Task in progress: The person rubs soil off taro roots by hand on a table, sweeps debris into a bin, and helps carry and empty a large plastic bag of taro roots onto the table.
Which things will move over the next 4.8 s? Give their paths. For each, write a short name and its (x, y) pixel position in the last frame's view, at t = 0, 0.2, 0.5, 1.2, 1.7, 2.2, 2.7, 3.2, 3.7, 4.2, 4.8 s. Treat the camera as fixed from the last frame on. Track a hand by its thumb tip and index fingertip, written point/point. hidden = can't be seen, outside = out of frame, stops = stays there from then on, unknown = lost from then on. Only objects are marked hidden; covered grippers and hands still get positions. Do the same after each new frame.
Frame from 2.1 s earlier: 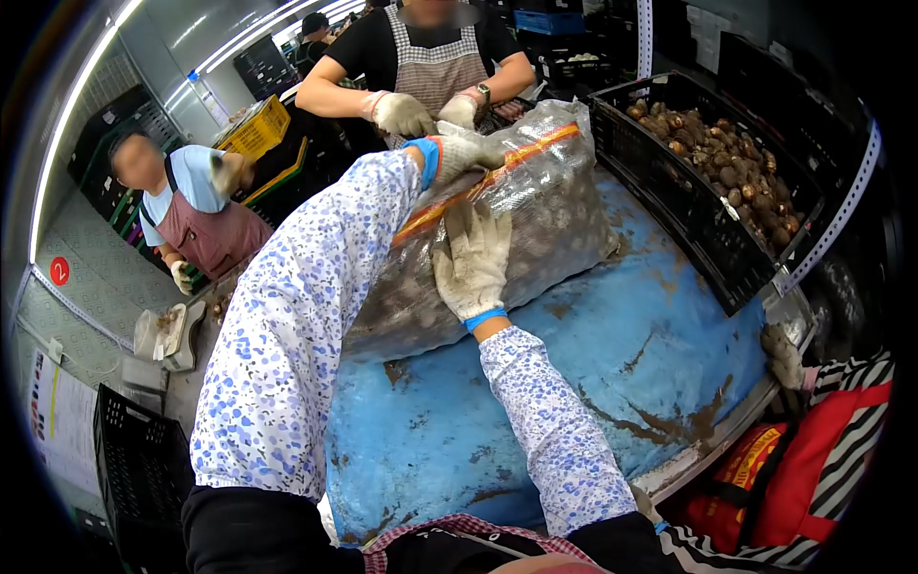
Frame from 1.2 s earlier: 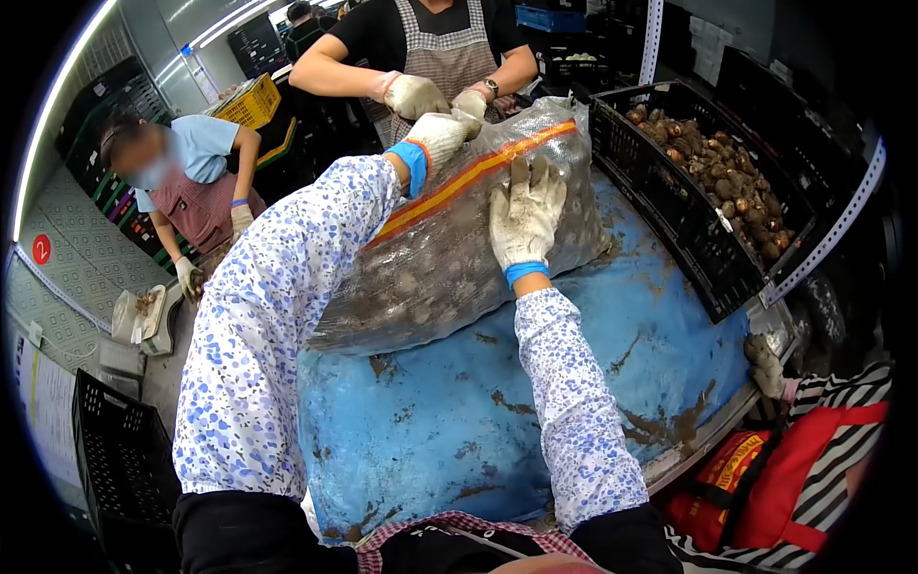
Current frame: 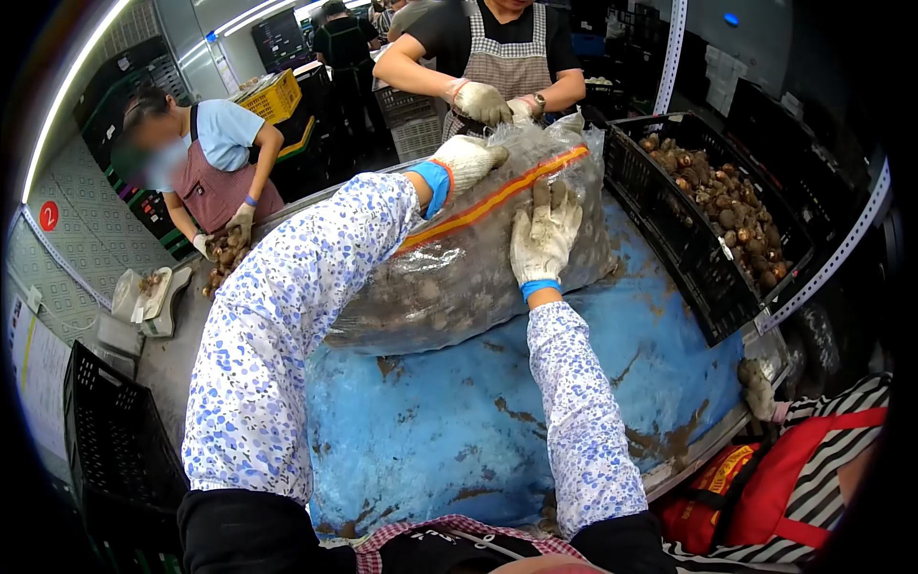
large clear plastic taro bag with orange stripe: (473, 244) (471, 247) (469, 250) (470, 254) (447, 254) (420, 264) (410, 283) (413, 299) (412, 316) stops
left hand: (510, 161)/(495, 167) (510, 161)/(497, 170) (505, 162)/(495, 169) (490, 169)/(491, 169) (478, 235)/(470, 225) (345, 295)/(337, 265) (345, 354)/(338, 341) (361, 408)/(351, 396) (369, 437)/(360, 422) (350, 472)/(345, 448) (341, 519)/(347, 508)
right hand: (521, 211)/(543, 181) (522, 212)/(541, 181) (524, 212)/(541, 180) (520, 213)/(539, 181) (521, 214)/(538, 182) (477, 220)/(482, 178) (494, 290)/(507, 273) (497, 378)/(510, 360) (496, 414)/(511, 392) (511, 422)/(510, 398) (477, 482)/(494, 476)

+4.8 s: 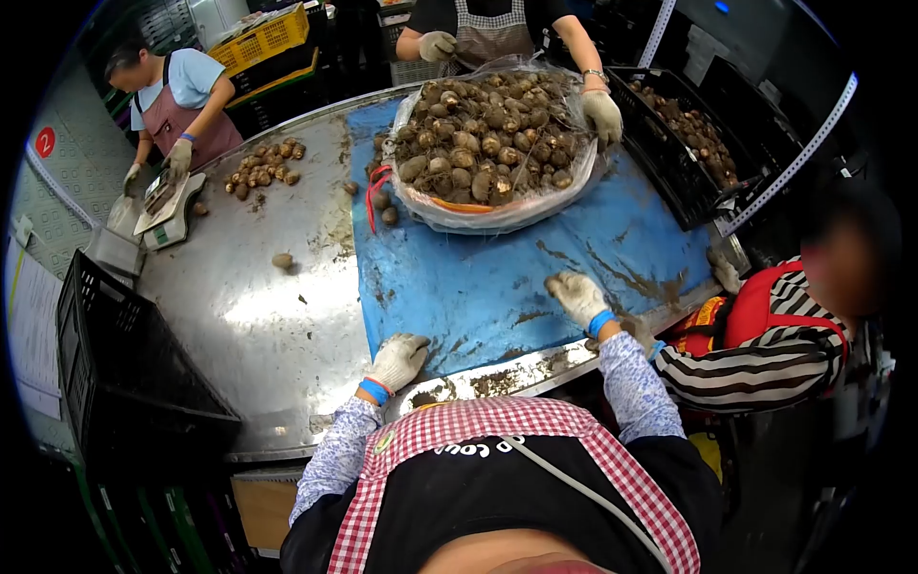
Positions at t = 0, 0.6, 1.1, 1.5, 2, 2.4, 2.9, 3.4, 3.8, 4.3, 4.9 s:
left hand: (423, 350)/(424, 342) (424, 351)/(425, 344) (441, 305)/(446, 299) (468, 316)/(472, 310) (455, 322)/(457, 316) (458, 327)/(462, 321) (464, 353)/(469, 348) (470, 351)/(474, 347) (521, 221)/(522, 172) (564, 214)/(552, 202) (568, 231)/(564, 225)
right hand: (551, 281)/(557, 284) (546, 324)/(546, 323) (568, 299)/(557, 308) (568, 329)/(558, 332) (553, 332)/(545, 341) (550, 346)/(541, 354) (549, 348)/(540, 355) (545, 350)/(538, 355) (554, 346)/(545, 349) (558, 356)/(552, 350) (552, 358)/(549, 352)

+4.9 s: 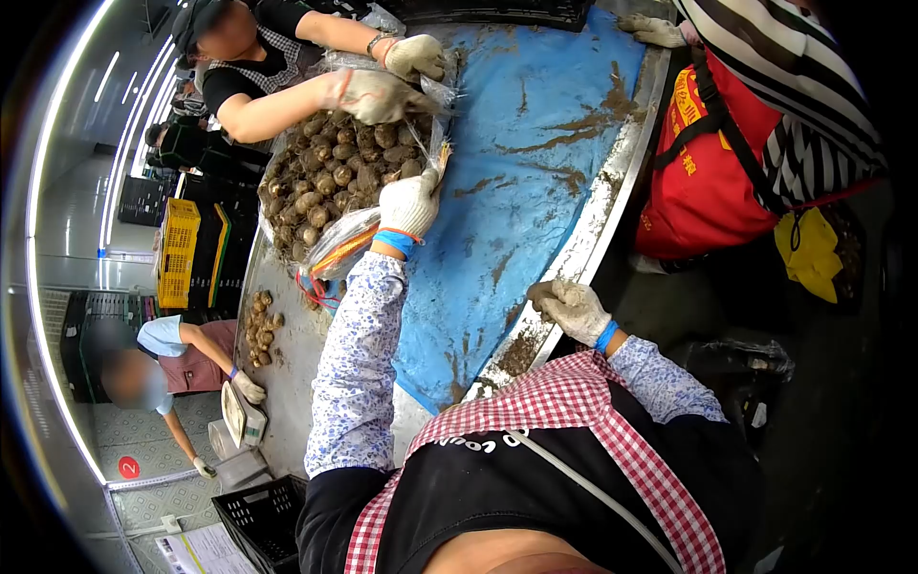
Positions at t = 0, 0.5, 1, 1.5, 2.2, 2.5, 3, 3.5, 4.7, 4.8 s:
left hand: (441, 183)/(434, 180) (440, 194)/(437, 188) (434, 208)/(440, 187) (382, 273)/(368, 241) (329, 292)/(313, 282) (332, 287)/(321, 272) stops
right hand: (540, 302)/(537, 294) (542, 299)/(539, 295) (525, 254)/(518, 265) (417, 181)/(423, 196) (424, 169)/(402, 172) (429, 172)/(405, 181) (429, 166)/(408, 176) (436, 166)/(427, 166) (421, 164)/(406, 170) (419, 165)/(404, 170)

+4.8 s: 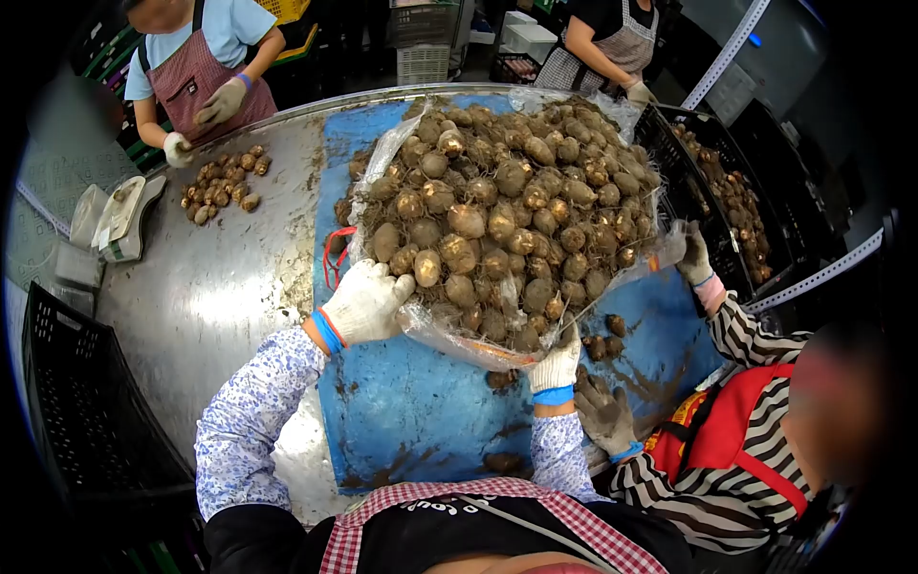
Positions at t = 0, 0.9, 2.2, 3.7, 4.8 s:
large clear plastic taro bag with orange stripe: (505, 225) (511, 227) (558, 377) (463, 244) (563, 192)
left hand: (398, 316)/(399, 289) (397, 316)/(394, 288) (478, 411)/(457, 340) (364, 232)/(369, 214) (519, 165)/(513, 168)
right hand: (575, 318)/(555, 299) (572, 325)/(559, 305) (720, 395)/(711, 355) (511, 99)/(519, 92) (488, 188)/(496, 163)

